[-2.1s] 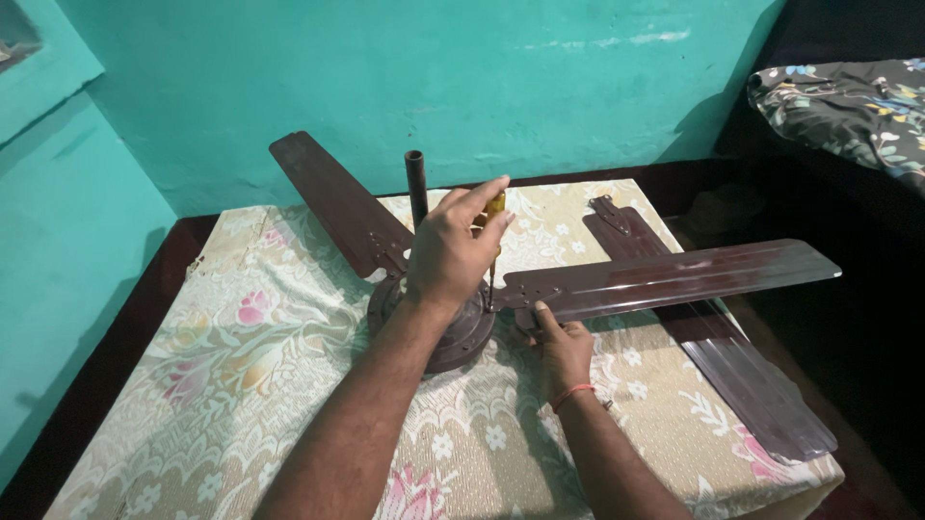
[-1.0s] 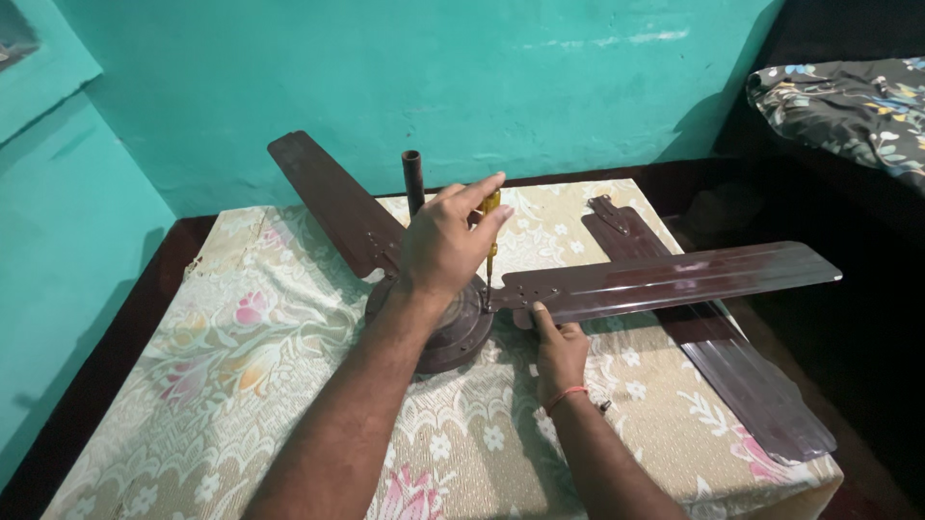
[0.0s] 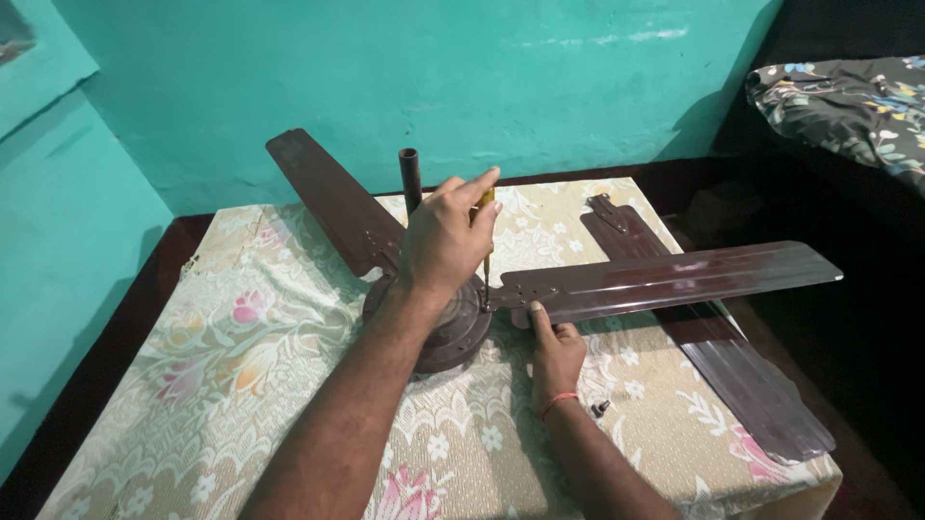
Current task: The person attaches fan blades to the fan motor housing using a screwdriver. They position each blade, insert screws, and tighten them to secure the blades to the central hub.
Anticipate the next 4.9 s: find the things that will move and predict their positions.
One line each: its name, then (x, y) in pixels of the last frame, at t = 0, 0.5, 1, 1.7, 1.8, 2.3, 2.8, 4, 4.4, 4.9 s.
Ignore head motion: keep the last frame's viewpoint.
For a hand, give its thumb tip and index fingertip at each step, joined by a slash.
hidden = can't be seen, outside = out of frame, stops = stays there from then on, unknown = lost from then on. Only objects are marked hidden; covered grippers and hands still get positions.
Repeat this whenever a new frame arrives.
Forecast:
right hand: (537, 307)/(533, 327) (538, 305)/(534, 324) (537, 306)/(533, 325) (539, 306)/(534, 326) (539, 306)/(534, 326) (539, 303)/(533, 326) (540, 298)/(539, 306) (533, 298)/(521, 297) stops

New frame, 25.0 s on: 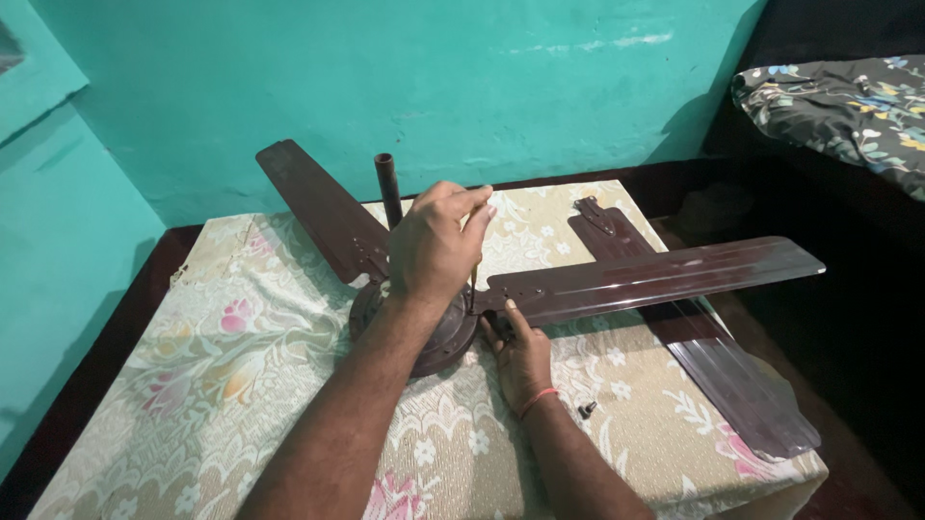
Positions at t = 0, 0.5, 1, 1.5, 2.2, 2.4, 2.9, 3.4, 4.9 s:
left hand: (489, 213)/(483, 197) (484, 202)/(485, 182) (497, 209)/(489, 190) (496, 213)/(489, 188) (499, 215)/(495, 189) (500, 216)/(492, 191) (503, 219)/(495, 188) (513, 222)/(501, 190) (510, 229)/(510, 196)

